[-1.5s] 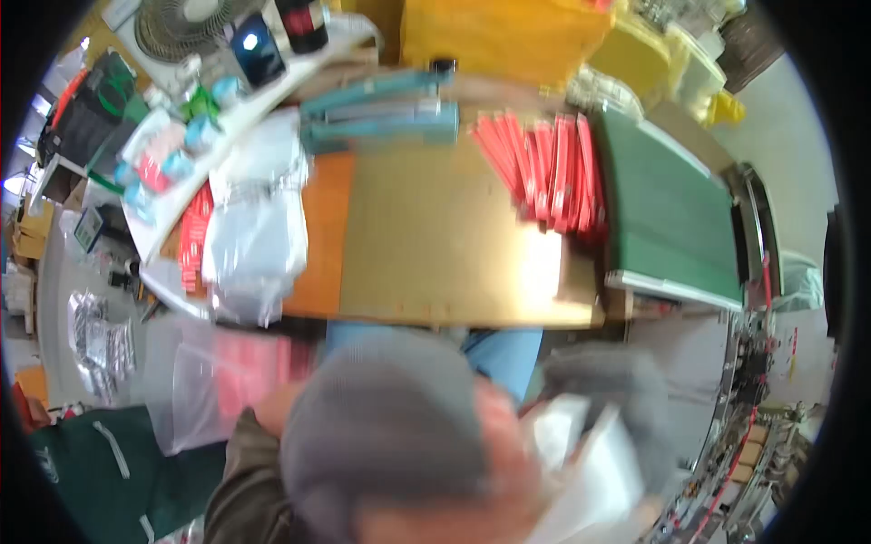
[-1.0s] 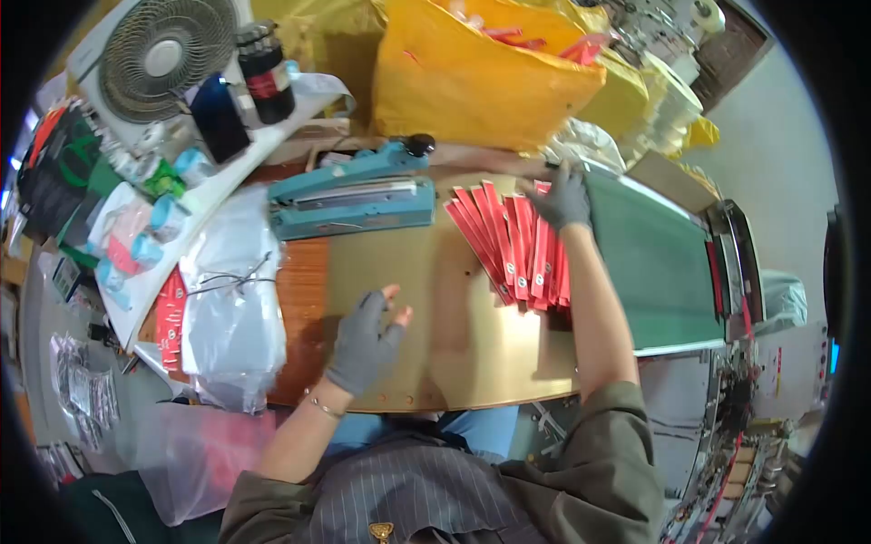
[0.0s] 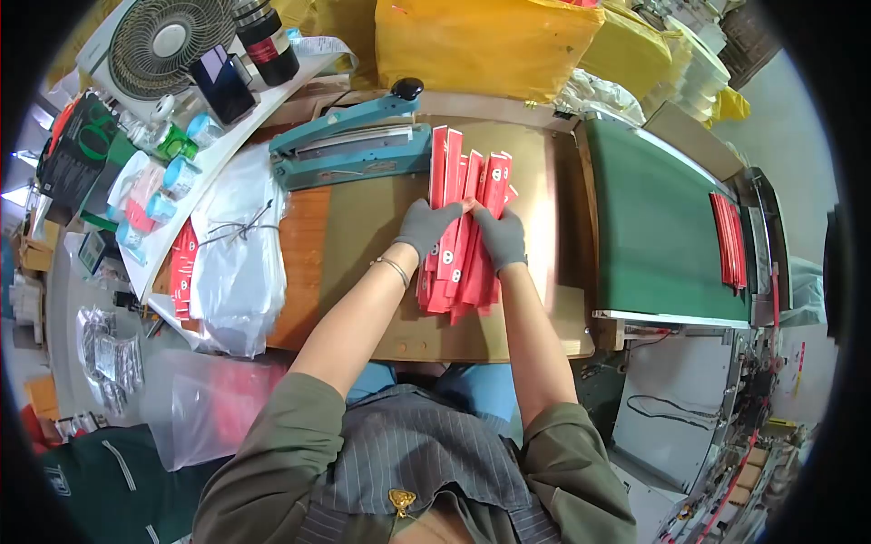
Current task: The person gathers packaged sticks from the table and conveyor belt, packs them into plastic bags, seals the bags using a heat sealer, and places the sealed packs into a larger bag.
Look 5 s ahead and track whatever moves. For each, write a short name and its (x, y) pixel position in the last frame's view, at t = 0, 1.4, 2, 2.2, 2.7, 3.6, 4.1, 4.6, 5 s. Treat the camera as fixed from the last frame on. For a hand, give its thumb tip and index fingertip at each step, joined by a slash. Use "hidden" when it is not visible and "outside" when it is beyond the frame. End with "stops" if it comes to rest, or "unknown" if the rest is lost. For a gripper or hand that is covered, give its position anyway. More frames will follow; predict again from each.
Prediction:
bundle of red packaged sticks: (463, 231) (376, 406) (410, 407) (405, 412) (427, 405) (428, 271) (367, 265) (352, 217) (354, 217)
small clear plastic bag: hidden hidden (299, 274) (379, 259) (427, 361) (435, 255) (371, 254) (353, 214) (354, 214)
left hand: (471, 203)/(453, 213) (228, 287)/(218, 281) (291, 256)/(313, 260) (415, 324)/(403, 314) (425, 440)/(401, 433) (354, 224)/(371, 216) (363, 259)/(369, 224) (337, 184)/(341, 188) (340, 188)/(342, 189)
right hand: (476, 203)/(473, 204) (344, 323)/(340, 320) (425, 336)/(407, 314) (421, 350)/(398, 323) (447, 409)/(445, 404) (541, 224)/(551, 213) (405, 125)/(428, 132) (387, 92)/(404, 91) (398, 99)/(412, 105)

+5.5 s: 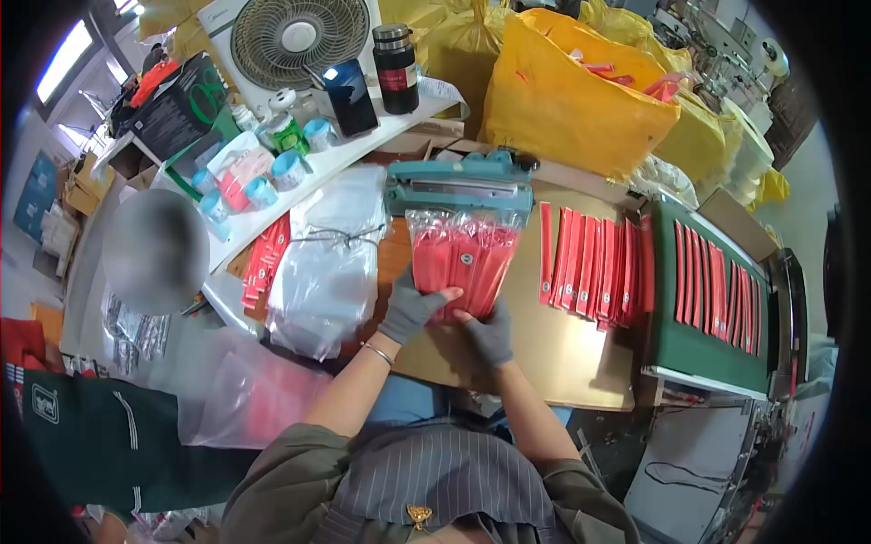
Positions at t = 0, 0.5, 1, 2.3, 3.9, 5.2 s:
bundle of red packaged sticks: (460, 265) (428, 284) stops
bundle of red packaged sticks: (592, 265) (592, 265) (592, 265) (557, 268) (509, 402) (532, 305)
small clear plastic bag: (460, 258) (428, 284) stops
small clear plastic bag: hidden (325, 303) (461, 322) (515, 247) (544, 387) (541, 318)
left hand: (454, 290)/(446, 267) (321, 272)/(316, 275) (448, 323)/(458, 318) (582, 240)/(564, 245) (503, 415)/(497, 384) (571, 275)/(569, 265)
right hand: (457, 313)/(481, 281) (501, 354)/(508, 340) (498, 332)/(499, 333) (569, 249)/(562, 258) (587, 430)/(548, 410) (601, 295)/(621, 283)

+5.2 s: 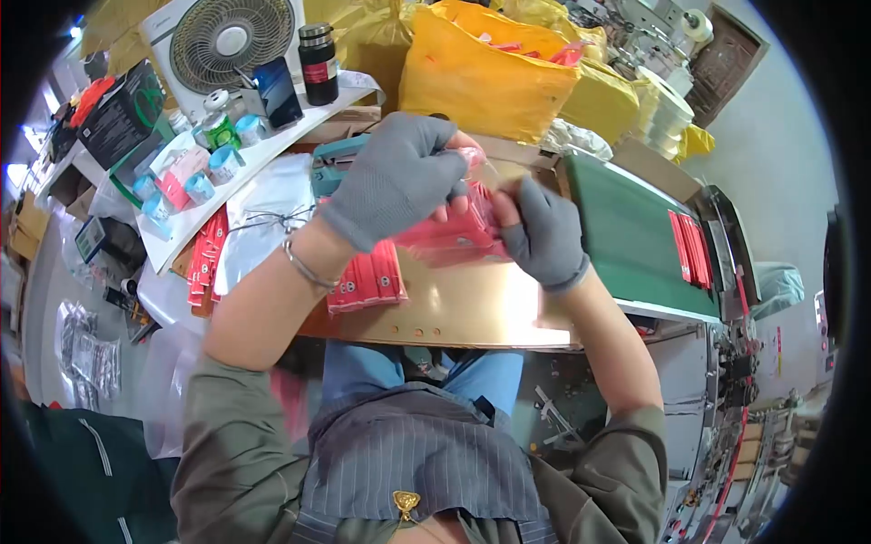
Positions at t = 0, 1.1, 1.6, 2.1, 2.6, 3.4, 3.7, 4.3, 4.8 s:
bundle of red packaged sticks: (367, 276) (367, 276) (367, 276) (341, 292) (76, 357) (225, 383) hidden hidden hidden
bundle of red packaged sticks: (452, 228) (378, 221) (378, 220) (352, 267) (68, 345) (221, 385) hidden hidden hidden
small clear plastic bag: (367, 276) (367, 276) (367, 276) (341, 292) (76, 357) (225, 383) hidden hidden hidden
small clear plastic bag: (456, 218) (378, 220) (377, 219) (352, 266) (73, 330) (225, 383) hidden hidden hidden
small clear plastic bag: hidden hidden hidden hidden hidden hidden (224, 328) (347, 267) (388, 259)
teal heat sealer: (340, 160) (376, 168) (373, 165) (382, 162) stops
large translucent bag of red packs: (177, 394) (177, 394) (177, 394) (177, 394) (206, 404) (216, 409) (201, 407) stops
left hand: (471, 170)/(471, 171) (372, 176)/(362, 193) (372, 175)/(365, 189) (339, 259)/(331, 263) (97, 376)/(73, 370) (214, 385)/(206, 375) (210, 321)/(209, 316) (367, 276)/(380, 283) (375, 245)/(383, 220)
right hand: (506, 195)/(523, 185) (425, 130)/(433, 135) (426, 126)/(435, 129) (361, 276)/(361, 258) (161, 345)/(154, 324) (226, 410)/(218, 405) (249, 381)/(237, 374) (386, 293)/(388, 288) (472, 302)/(492, 275)

